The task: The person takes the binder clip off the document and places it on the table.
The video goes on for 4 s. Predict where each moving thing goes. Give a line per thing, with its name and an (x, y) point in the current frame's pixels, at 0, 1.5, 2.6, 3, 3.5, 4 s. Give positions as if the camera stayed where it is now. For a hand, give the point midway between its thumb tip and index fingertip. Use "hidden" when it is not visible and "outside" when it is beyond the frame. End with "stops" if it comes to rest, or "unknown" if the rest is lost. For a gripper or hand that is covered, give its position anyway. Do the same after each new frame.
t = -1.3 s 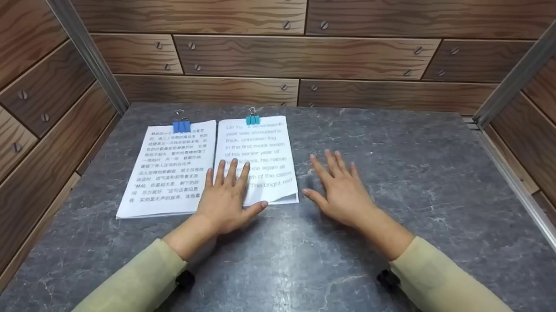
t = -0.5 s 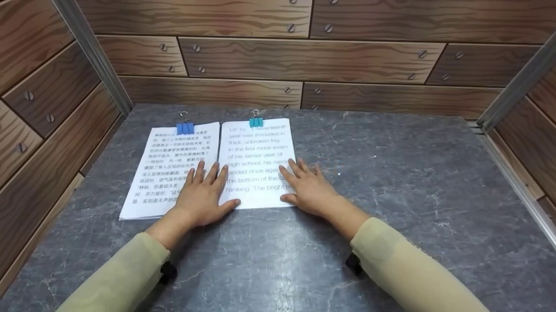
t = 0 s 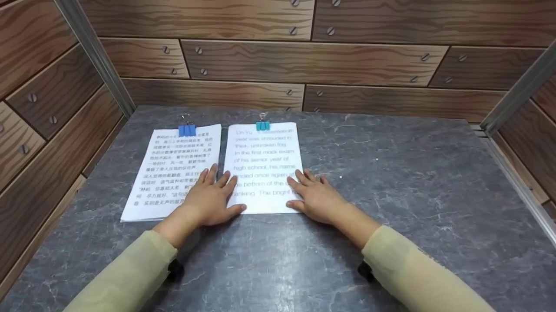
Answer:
English-text paper stack: (264, 166) (311, 201) (316, 213) stops
teal binder clip: (263, 126) (310, 150) (314, 159) stops
left hand: (249, 194) (294, 232) (293, 182) (298, 179) stops
right hand: (296, 194) (345, 237) unknown

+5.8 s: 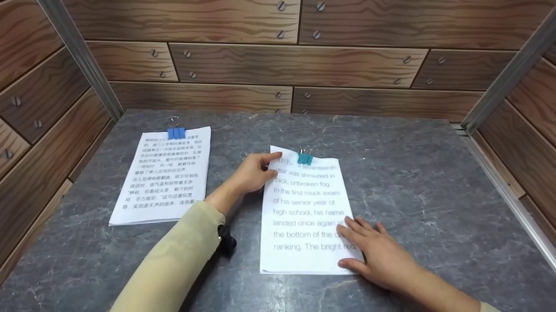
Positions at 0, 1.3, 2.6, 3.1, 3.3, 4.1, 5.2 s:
English-text paper stack: (308, 212) (314, 224) (315, 227) (309, 224) (308, 222) (304, 220) (303, 222)
teal binder clip: (305, 159) (324, 163) (343, 145) (383, 153) (395, 157) (408, 181) (405, 185)
left hand: (287, 167) (298, 174) (297, 176) (291, 174) (289, 174) (285, 174) (280, 176)
right hand: (343, 244) (336, 154) (353, 140) (393, 149) (404, 156) (416, 177) (415, 174)

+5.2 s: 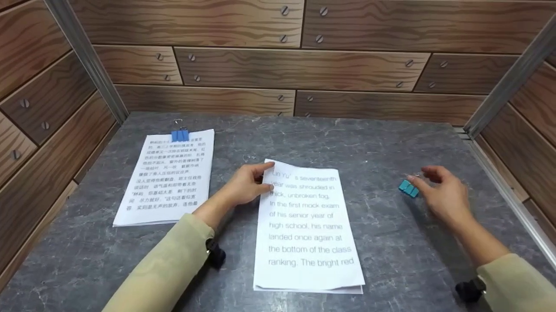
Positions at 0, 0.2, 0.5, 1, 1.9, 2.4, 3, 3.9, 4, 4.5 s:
English-text paper stack: (306, 224) (306, 225) (306, 226) (306, 225) (335, 202) (346, 194) stops
left hand: (282, 178) (280, 181) (282, 204) (285, 238) (315, 213) (325, 205) (324, 202) (222, 190) (212, 190) (178, 194)
right hand: (418, 177) (399, 187) (361, 212) (339, 246) (365, 223) (375, 213) (377, 211) (301, 190) (289, 189) (241, 192)

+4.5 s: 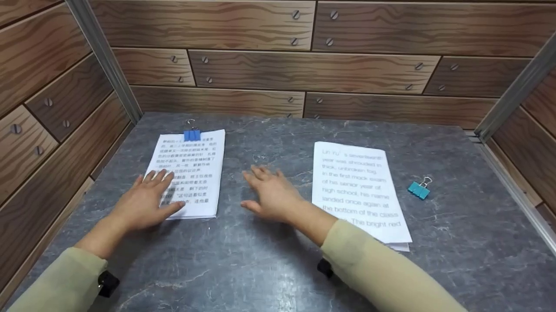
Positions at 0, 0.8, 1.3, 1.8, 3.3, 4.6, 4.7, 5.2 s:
Chinese-text paper stack: (182, 174) (183, 174) (192, 174) (209, 180) (259, 202) stops
blue binder clip: (192, 135) (192, 135) (199, 135) (214, 140) (263, 155) stops
left hand: (190, 191) (179, 199) (187, 202) (205, 207) (255, 231) unknown
right hand: (252, 191) (218, 218) (228, 219) (248, 226) (306, 257) unknown

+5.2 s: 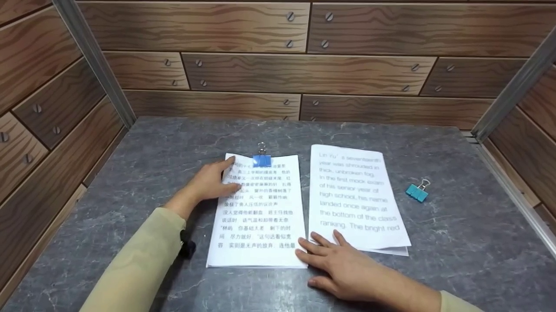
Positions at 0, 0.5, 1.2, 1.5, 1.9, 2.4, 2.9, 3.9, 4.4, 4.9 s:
Chinese-text paper stack: (259, 209) (259, 209) (260, 208) (259, 205) (260, 208) (263, 215) (265, 220) (266, 220) (263, 221) (262, 217)
blue binder clip: (262, 160) (262, 160) (264, 157) (266, 154) (270, 154) (277, 158) (282, 160) (285, 161) (304, 138) (360, 157)
left hand: (247, 174) (245, 167) (243, 164) (243, 163) (245, 163) (250, 166) (254, 169) (257, 170) (252, 170) (248, 170)

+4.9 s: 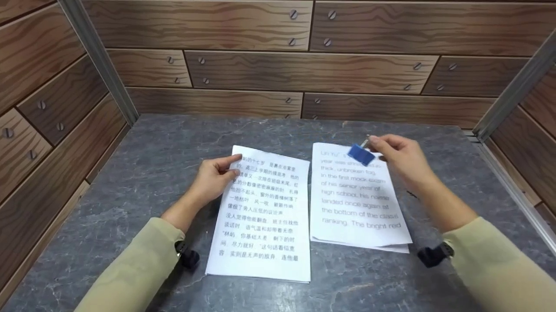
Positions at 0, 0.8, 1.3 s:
blue binder clip: (361, 155) (418, 201) (423, 214)
right hand: (372, 147) (428, 192) (431, 203)

